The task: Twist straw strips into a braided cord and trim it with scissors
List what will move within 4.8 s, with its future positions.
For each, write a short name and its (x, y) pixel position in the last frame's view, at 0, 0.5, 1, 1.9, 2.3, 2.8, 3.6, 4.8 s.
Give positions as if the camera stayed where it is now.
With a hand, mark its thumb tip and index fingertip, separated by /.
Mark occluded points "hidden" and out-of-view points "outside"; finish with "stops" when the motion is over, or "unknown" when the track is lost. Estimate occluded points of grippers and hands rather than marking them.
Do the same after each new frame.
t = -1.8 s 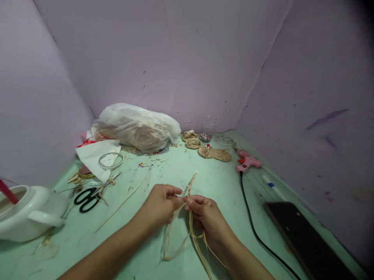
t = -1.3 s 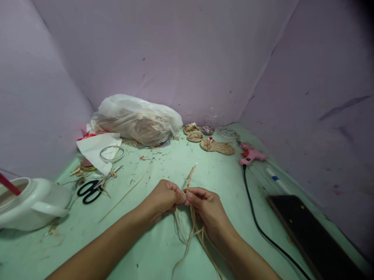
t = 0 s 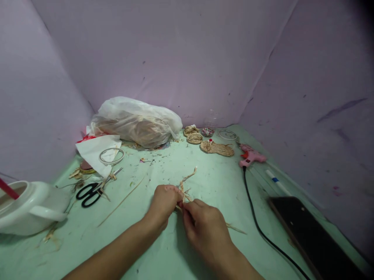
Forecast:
braided straw cord: (182, 194) (186, 196) (184, 195) (190, 196) (189, 193) (190, 195) (190, 195) (186, 198)
left hand: (181, 200)/(183, 199) (185, 200)/(186, 205) (183, 202)/(186, 201) (187, 203)/(189, 206) (184, 197)/(184, 202) (142, 173)/(142, 176) (190, 228)/(191, 234) (182, 205)/(181, 216)
right hand: (188, 211)/(181, 213) (192, 200)/(187, 202) (187, 208)/(183, 212) (184, 202)/(186, 209) (188, 196)/(191, 206) (189, 194)/(192, 205) (186, 202)/(190, 201) (185, 199)/(185, 205)

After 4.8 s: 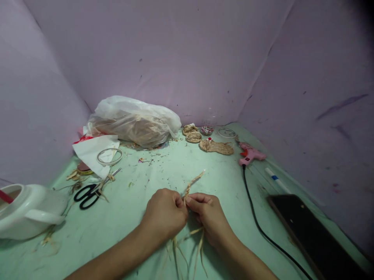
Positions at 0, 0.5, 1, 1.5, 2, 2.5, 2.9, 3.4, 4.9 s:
left hand: (181, 205)/(180, 216) (186, 200)/(188, 199) (186, 205)/(188, 207) (183, 202)/(184, 205) (181, 202)/(184, 202) (186, 200)/(183, 205) (187, 202)/(186, 206) (183, 203)/(185, 207) (188, 208)/(190, 208)
right hand: (184, 199)/(184, 205) (187, 193)/(188, 198) (183, 197)/(185, 202) (187, 198)/(187, 205) (186, 210)/(181, 217) (196, 187)/(193, 194) (184, 199)/(186, 211) (188, 195)/(187, 200) (184, 198)/(187, 206)

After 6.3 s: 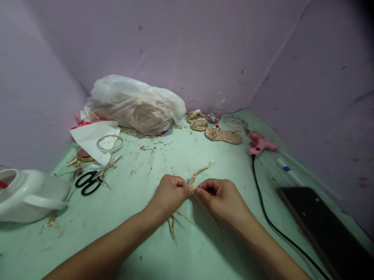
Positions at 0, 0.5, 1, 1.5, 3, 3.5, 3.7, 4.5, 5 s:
braided straw cord: (192, 187) (187, 179) (195, 182) (194, 181) (191, 180) (189, 181) (188, 179) (193, 182) (215, 221)
left hand: (188, 191)/(190, 195) (186, 189)/(187, 189) (194, 189)/(193, 195) (190, 188)/(190, 191) (190, 192)/(191, 195) (187, 190)/(190, 192) (186, 192)/(187, 190) (186, 189)/(187, 195) (205, 247)/(200, 253)
right hand: (196, 189)/(195, 194) (183, 207)/(176, 209) (195, 182)/(197, 192) (193, 184)/(195, 192) (191, 185)/(189, 191) (195, 190)/(190, 196) (192, 199)/(186, 203) (218, 161)/(213, 167) (205, 177)/(205, 181)

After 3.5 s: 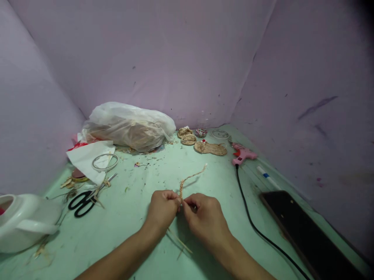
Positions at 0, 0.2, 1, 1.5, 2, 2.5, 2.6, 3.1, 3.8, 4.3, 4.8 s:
braided straw cord: (181, 194) (179, 193) (184, 195) (204, 231) (202, 223) (182, 194) (182, 195) (185, 192) (186, 191) (180, 196) (179, 197)
left hand: (179, 203)/(181, 205) (177, 205)/(178, 203) (177, 202)/(179, 208) (196, 258)/(190, 263) (197, 238)/(192, 254) (182, 202)/(184, 210) (183, 203)/(185, 210) (179, 198)/(180, 202) (180, 199)/(183, 196) (179, 206)/(181, 210) (179, 205)/(178, 210)
right hand: (185, 203)/(182, 209) (184, 212)/(178, 217) (205, 174)/(201, 179) (195, 190)/(194, 193) (204, 179)/(201, 181) (178, 203)/(180, 208) (177, 203)/(182, 213) (183, 196)/(183, 204) (183, 196)/(183, 197) (177, 200)/(178, 202) (182, 203)/(180, 206)

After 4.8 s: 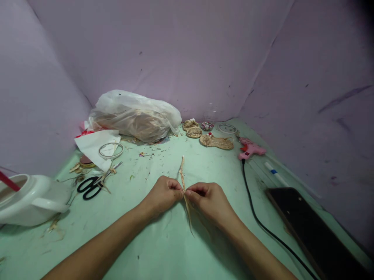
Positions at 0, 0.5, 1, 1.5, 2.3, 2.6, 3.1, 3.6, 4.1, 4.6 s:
braided straw cord: (183, 187) (179, 182) (183, 184) (187, 184) (186, 184) (184, 184) (190, 186) stops
left hand: (183, 194)/(181, 199) (181, 193)/(181, 193) (185, 192)/(182, 196) (186, 194)/(185, 198) (183, 189)/(182, 192) (181, 189)/(182, 191) (191, 191)/(188, 195) (186, 192)/(186, 196) (185, 190)/(186, 197) (183, 207)/(190, 201)
right hand: (186, 192)/(184, 196) (182, 205)/(174, 208) (196, 177)/(194, 180) (183, 190)/(191, 195) (188, 196)/(195, 203) (211, 177)/(206, 177) (190, 190)/(191, 197) (184, 191)/(192, 197) (188, 192)/(193, 195) (188, 188)/(191, 192)

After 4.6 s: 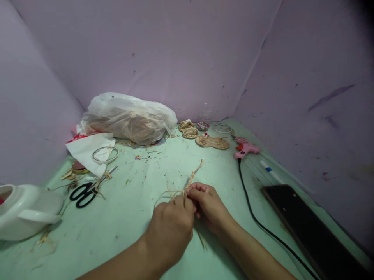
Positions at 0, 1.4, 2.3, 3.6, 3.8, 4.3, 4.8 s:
braided straw cord: (188, 186) (186, 188) (180, 182) (189, 182) (190, 181) (186, 184) (186, 184)
left hand: (181, 210)/(188, 203) (183, 199)/(182, 205) (180, 193)/(179, 197) (183, 216)/(191, 208) (188, 217)/(188, 222) (187, 190)/(186, 200) (186, 192)/(184, 200)

